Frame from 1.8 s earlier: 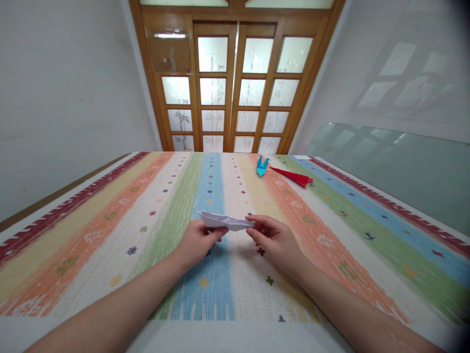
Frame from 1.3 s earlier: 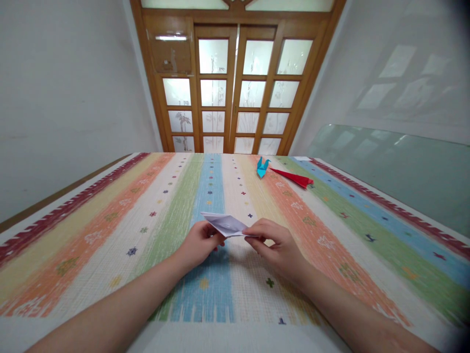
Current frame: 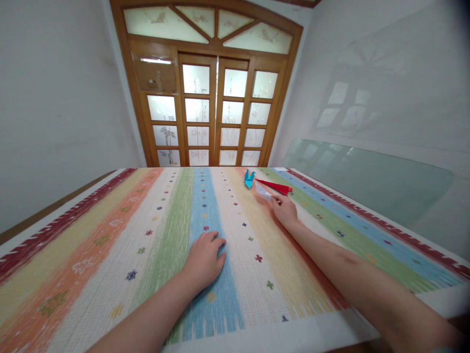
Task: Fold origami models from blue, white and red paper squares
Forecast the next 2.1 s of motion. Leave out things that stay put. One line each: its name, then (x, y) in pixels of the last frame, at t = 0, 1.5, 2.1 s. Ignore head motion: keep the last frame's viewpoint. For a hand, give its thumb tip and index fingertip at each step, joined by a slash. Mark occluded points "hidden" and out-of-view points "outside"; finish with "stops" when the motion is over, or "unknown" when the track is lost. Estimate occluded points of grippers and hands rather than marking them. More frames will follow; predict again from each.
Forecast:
left hand: (223, 254)/(226, 243) (224, 254)/(221, 236) (193, 229)/(183, 220)
right hand: (271, 198)/(269, 198) (268, 191)/(274, 183) (276, 201)/(275, 190)

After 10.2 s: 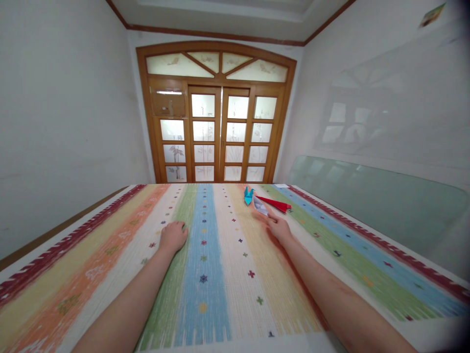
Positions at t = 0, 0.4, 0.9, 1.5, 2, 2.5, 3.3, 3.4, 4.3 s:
white origami paper boat: (260, 207) (234, 226) (220, 253) (224, 256) (224, 256) (225, 253) (214, 255) (212, 258) (216, 275)
left hand: (186, 229)/(184, 228) (185, 232)/(185, 233) (207, 239)/(206, 245) (219, 266)/(212, 268) (212, 266)/(209, 265) (213, 252)/(211, 256) (203, 238)/(196, 246) (201, 238)/(193, 245) (217, 263)/(221, 259)
right hand: (265, 218)/(268, 214) (246, 235)/(245, 231) (237, 250)/(233, 250) (236, 253)/(237, 257) (239, 255)/(232, 252) (239, 254)/(234, 255) (236, 259)/(232, 262) (235, 261)/(231, 266) (234, 265)/(229, 269)

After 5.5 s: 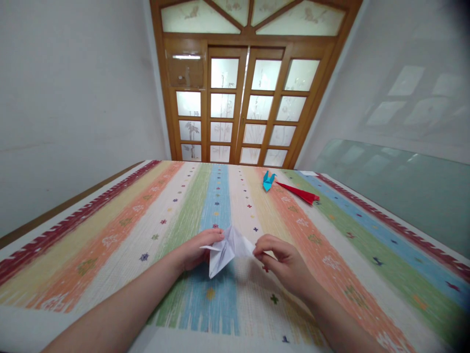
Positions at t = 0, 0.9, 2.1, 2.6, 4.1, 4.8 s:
white origami paper boat: (229, 248) (231, 249) (242, 269) (260, 252) (247, 240) (243, 237)
left hand: (227, 239)/(228, 243) (225, 258)/(235, 237) (242, 259)/(248, 262) (255, 295)/(259, 265) (223, 244)/(221, 244) (223, 232)/(226, 221)
right hand: (257, 254)/(254, 259) (261, 236)/(265, 240) (245, 253)/(240, 231) (259, 242)/(258, 225) (261, 235)/(261, 218) (259, 235)/(257, 236)

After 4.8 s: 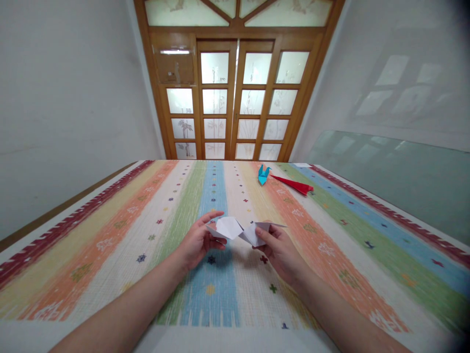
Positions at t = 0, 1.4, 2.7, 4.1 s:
white origami paper boat: (239, 231) (238, 235) (243, 244) (248, 246)
left hand: (219, 228)/(222, 216) (220, 219)/(221, 225) (225, 237)/(229, 238) (231, 243)/(237, 241)
right hand: (256, 228)/(253, 229) (252, 231)/(250, 223) (247, 236)/(242, 229) (245, 242)/(241, 233)

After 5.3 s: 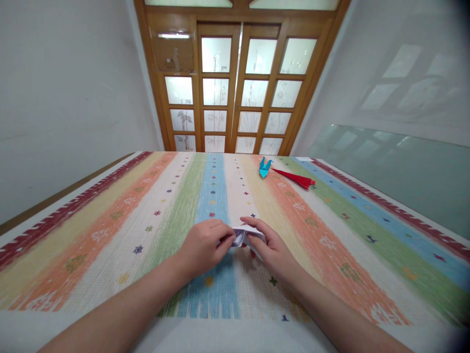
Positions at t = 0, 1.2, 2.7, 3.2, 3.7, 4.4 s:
white origami paper boat: (243, 236) (234, 237) (223, 233) (223, 235) (223, 235) (227, 234)
left hand: (233, 238)/(234, 242) (222, 224)/(224, 227) (204, 203)/(202, 207) (205, 204)/(204, 209) (202, 204)/(201, 208) (207, 208)/(205, 209)
right hand: (247, 233)/(240, 220) (252, 231)/(243, 222) (244, 239)/(242, 239) (246, 237)/(242, 240) (251, 235)/(250, 240) (256, 229)/(254, 233)

